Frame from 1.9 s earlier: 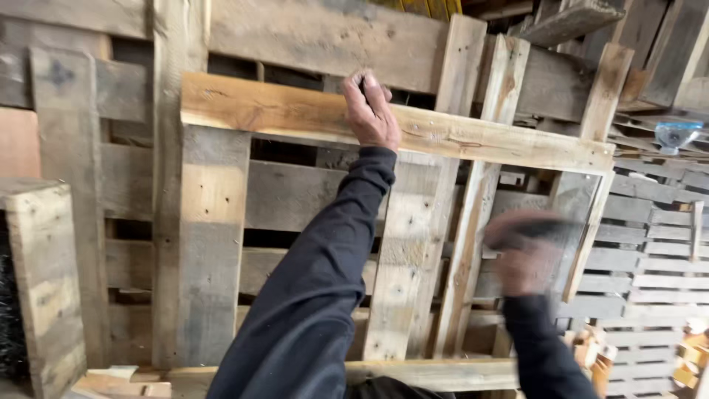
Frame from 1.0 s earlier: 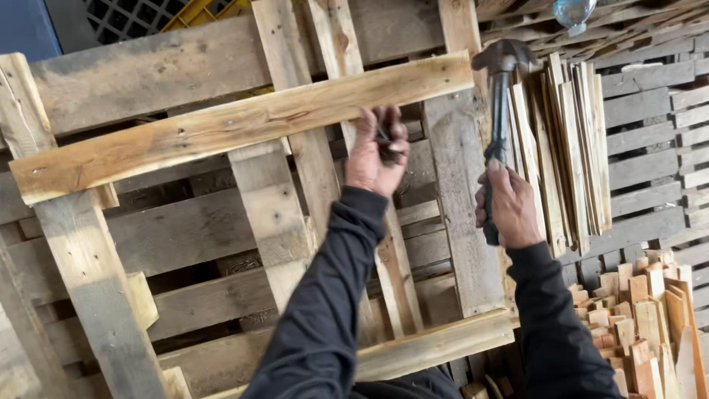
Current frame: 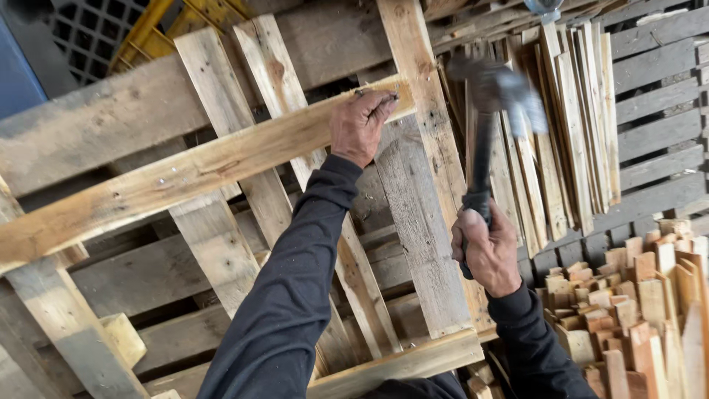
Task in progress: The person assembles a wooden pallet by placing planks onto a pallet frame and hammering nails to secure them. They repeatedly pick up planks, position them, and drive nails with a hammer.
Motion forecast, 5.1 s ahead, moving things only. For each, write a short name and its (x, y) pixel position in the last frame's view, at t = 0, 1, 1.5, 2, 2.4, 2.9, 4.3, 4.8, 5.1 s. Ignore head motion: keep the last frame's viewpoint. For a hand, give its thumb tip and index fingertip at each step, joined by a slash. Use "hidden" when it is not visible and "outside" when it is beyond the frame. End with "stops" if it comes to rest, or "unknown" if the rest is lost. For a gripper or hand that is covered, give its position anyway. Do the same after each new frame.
claw hammer: (482, 155) (697, 189) outside (610, 172) (457, 122) (474, 120) (678, 113) (544, 43) (424, 92)
handful of nails: (377, 100) (303, 33) (354, 88) (360, 95) (355, 65) (359, 69) (299, 40) (286, 30) (273, 167)
left hand: (394, 103)/(392, 97) (305, 15)/(314, 34) (336, 71)/(344, 62) (348, 76)/(364, 78) (373, 57)/(370, 54) (389, 75)/(384, 67) (301, 31)/(299, 23) (293, 20)/(292, 17) (275, 159)/(280, 158)
right hand: (468, 215)/(463, 216) (652, 188)/(603, 185) (674, 207)/(626, 193) (593, 203)/(540, 182) (464, 175)/(461, 188) (470, 182)/(463, 186) (603, 127)/(575, 130) (517, 149)/(500, 165) (434, 119)/(433, 144)

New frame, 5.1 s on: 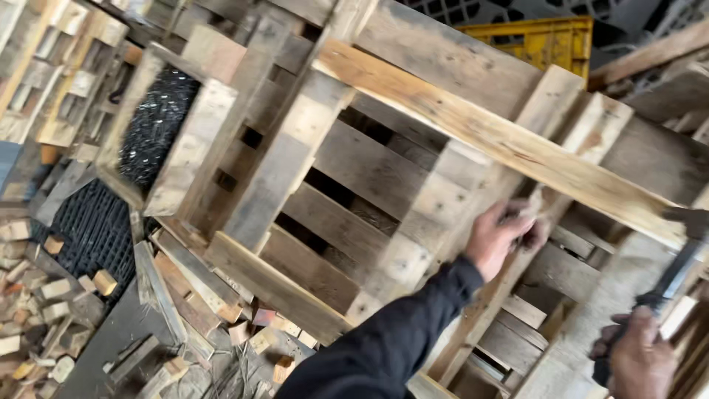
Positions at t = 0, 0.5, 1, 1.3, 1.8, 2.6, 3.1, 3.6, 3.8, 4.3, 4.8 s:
claw hammer: (668, 283) (439, 166) (348, 108) (365, 107) (360, 94) (329, 18) outside (373, 33) (370, 93) (320, 70) (283, 46)
handful of nails: (518, 216) (338, 182) (296, 83) (317, 76) (336, 78) (301, 77) (305, 76) (308, 72) (318, 66) (327, 72) (317, 101)
left hand: (530, 214)/(530, 216) (347, 173)/(348, 177) (305, 79)/(307, 79) (332, 71)/(332, 66) (351, 77)/(351, 68) (316, 67)/(309, 55) (315, 67)/(311, 57) (315, 61)/(317, 61) (329, 61)/(329, 61) (344, 68)/(342, 58) (320, 84)/(327, 103)
right hand: (657, 308)/(624, 320) (465, 206)/(466, 218) (374, 154)/(379, 168) (370, 167)/(379, 176) (362, 153)/(370, 158) (405, 80)/(398, 97) (402, 75)/(398, 77) (388, 132)/(388, 143) (389, 150)/(392, 156) (355, 131)/(368, 144) (347, 110)/(353, 114)

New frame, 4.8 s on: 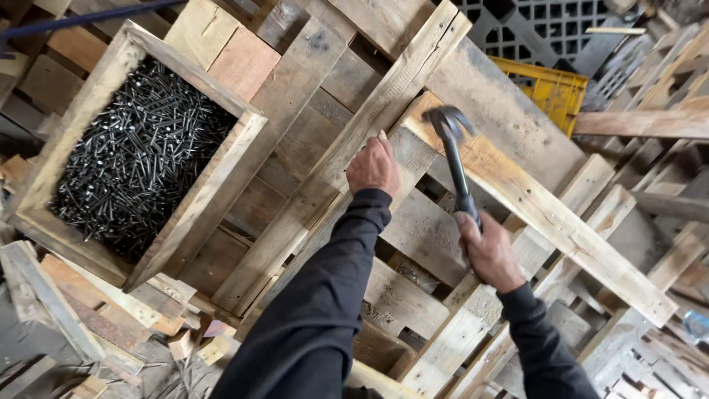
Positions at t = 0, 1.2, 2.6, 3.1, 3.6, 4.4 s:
claw hammer: (459, 177) (572, 163) (402, 168) (252, 207) (289, 324) hidden
handful of nails: (371, 150) (375, 153) (348, 141) (330, 328) (434, 392) hidden
left hand: (382, 133)/(380, 151) (389, 135)/(387, 150) (347, 125)/(353, 119) (257, 212)/(253, 195) (441, 389)/(460, 386) outside
right hand: (469, 223)/(466, 221) (523, 225)/(499, 237) (402, 200)/(399, 209) (319, 310)/(316, 305) (437, 382)/(433, 369) outside

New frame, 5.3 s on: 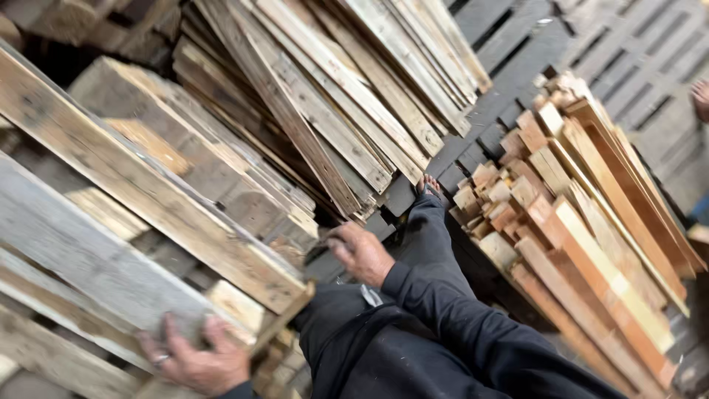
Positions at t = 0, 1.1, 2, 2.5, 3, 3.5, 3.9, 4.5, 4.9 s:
pale plank with a grey face: hidden (421, 85) (421, 85) (421, 85) (421, 85) (417, 78) (440, 81) (375, 121) (368, 63)
tan plank with dark nail holes: hidden (397, 110) (381, 107) (371, 121) (364, 133) (374, 156) (374, 158) (366, 147) (377, 85)
pair of pale pink-streaked planks: (338, 83) (369, 124) (351, 127) (352, 119) (353, 126) (362, 141) (362, 144) (359, 138) (356, 103)
left hand: (212, 308)/(170, 311) (410, 151)/(392, 175) (376, 178)/(389, 173) (400, 186)/(396, 196) (390, 201)/(399, 204) (398, 199)/(413, 202) (397, 200)/(410, 202) (407, 219)/(406, 221) (437, 215)/(403, 215)
right hand: (336, 247)/(333, 236) (411, 151)/(414, 155) (400, 152)/(398, 125) (414, 190)/(401, 193) (400, 190)/(393, 183) (420, 111)/(433, 87) (453, 86)/(453, 83) (397, 187)/(400, 177) (417, 197)/(412, 194)

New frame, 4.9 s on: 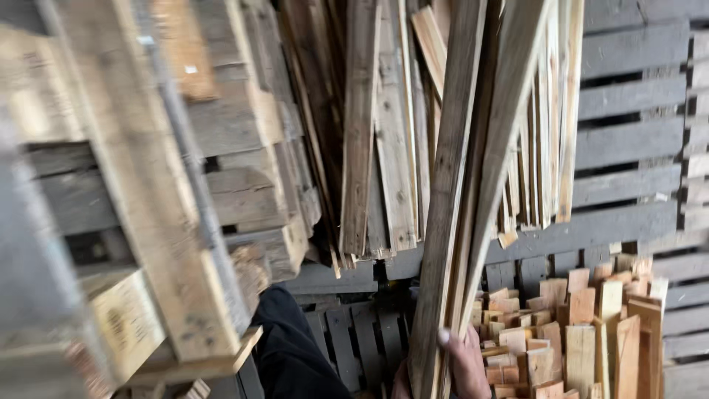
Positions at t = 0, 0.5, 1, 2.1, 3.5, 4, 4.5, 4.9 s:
pale plank with a grey face: (504, 155) outside outside outside outside outside outside outside
tan plank with dark nail holes: (471, 166) outside outside stops
pair of pale pink-streaked planks: (446, 177) outside outside stops
left hand: (451, 362)/(409, 322) outside outside outside outside outside outside outside
right hand: (444, 328)/(436, 311) outside outside outside outside outside outside outside

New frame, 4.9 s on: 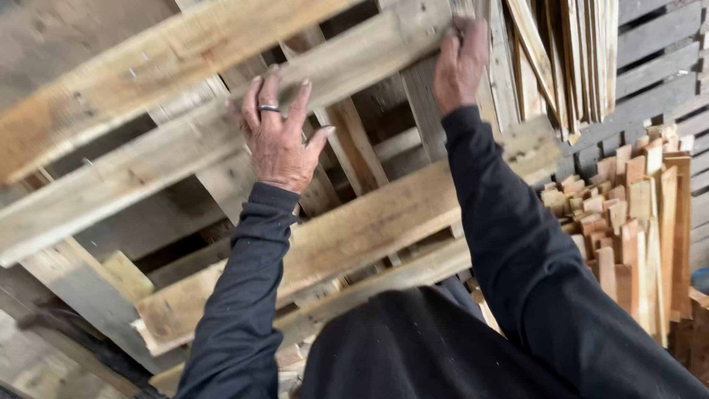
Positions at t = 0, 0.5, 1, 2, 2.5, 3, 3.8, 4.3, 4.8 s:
claw hammer: (83, 338) (83, 338) (83, 338) (83, 338) (83, 338) (87, 313) (485, 178) (489, 165) (487, 170)
pale plank with a grey face: (227, 131) (202, 106) stops
tan plank with dark nail holes: (354, 227) (357, 227) (283, 187) (272, 138) (283, 135) (275, 159) (256, 222) (251, 205) (250, 204)
left hand: (337, 140)/(314, 92) (363, 266)/(345, 201) (330, 184)/(291, 140) (343, 130)/(317, 100) (114, 268)/(107, 268) (129, 322)/(105, 333) (372, 206)/(368, 176) (353, 102)/(343, 115) (353, 97)/(343, 108)
right hand: (451, 23)/(452, 15) (548, 125)/(542, 115) (477, 76)/(478, 67) (488, 46)/(483, 37) (451, 58)/(452, 42) unknown

